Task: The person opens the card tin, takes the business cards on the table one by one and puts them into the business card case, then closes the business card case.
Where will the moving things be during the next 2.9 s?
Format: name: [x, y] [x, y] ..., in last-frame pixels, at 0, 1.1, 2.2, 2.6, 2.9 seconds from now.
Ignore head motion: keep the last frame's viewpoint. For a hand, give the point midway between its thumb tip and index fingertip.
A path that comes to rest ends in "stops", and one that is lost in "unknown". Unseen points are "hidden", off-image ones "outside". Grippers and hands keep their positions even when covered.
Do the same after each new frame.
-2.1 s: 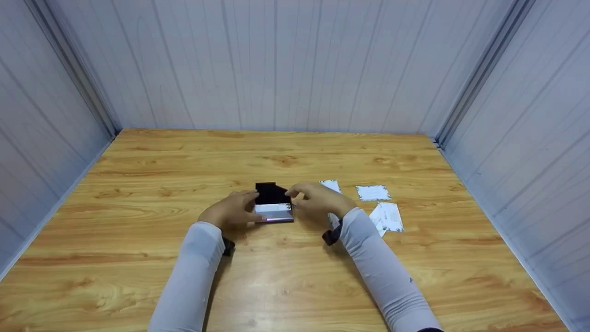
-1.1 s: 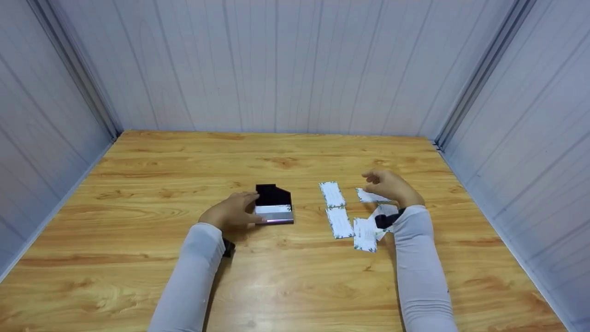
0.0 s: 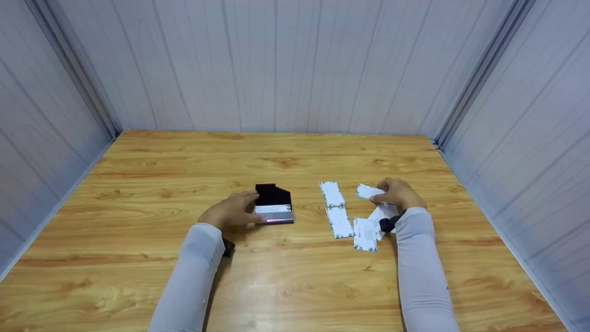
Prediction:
white business card with floral border: [372, 193] [372, 193] [367, 186] [345, 175] [322, 181]
right hand: [371, 191] [375, 194] [372, 179] [350, 171] [328, 175]

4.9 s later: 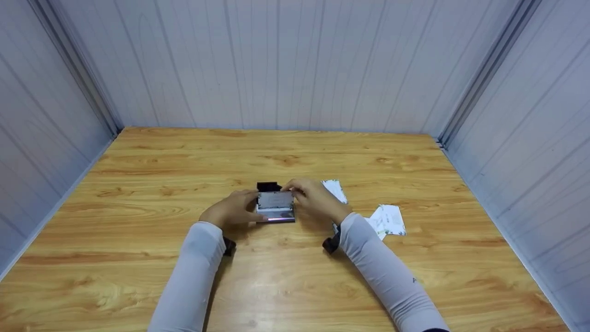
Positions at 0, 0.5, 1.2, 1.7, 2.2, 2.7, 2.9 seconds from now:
right hand: [284, 190] [282, 193] [280, 201] [283, 199] [320, 181] [330, 183] [332, 189]

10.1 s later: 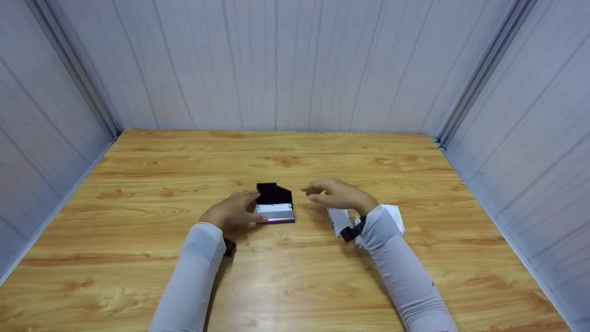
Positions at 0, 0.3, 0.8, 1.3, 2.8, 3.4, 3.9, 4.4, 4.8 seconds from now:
white business card with floral border: [395, 217] [395, 217] [395, 217] [391, 219] [393, 217] [396, 214] [391, 192] [365, 188] [342, 186]
right hand: [302, 193] [328, 193] [358, 200] [388, 213] [389, 211] [396, 204] [388, 185] [361, 179] [337, 177]

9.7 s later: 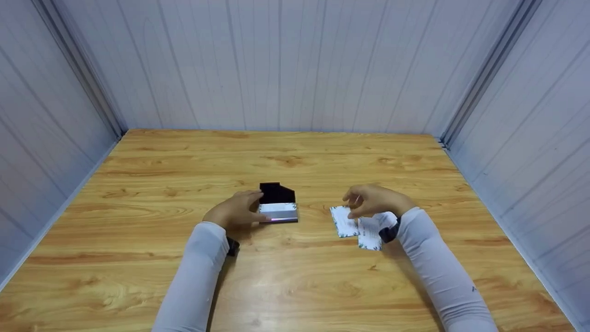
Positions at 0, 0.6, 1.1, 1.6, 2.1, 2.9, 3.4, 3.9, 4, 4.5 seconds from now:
white business card with floral border: [344, 221] [343, 221] [343, 220] [344, 218] [343, 214] [339, 201] [326, 198] [304, 193] [300, 193] [282, 192]
right hand: [342, 207] [342, 217] [343, 216] [341, 208] [339, 202] [335, 189] [330, 190] [308, 185] [305, 185] [288, 182]

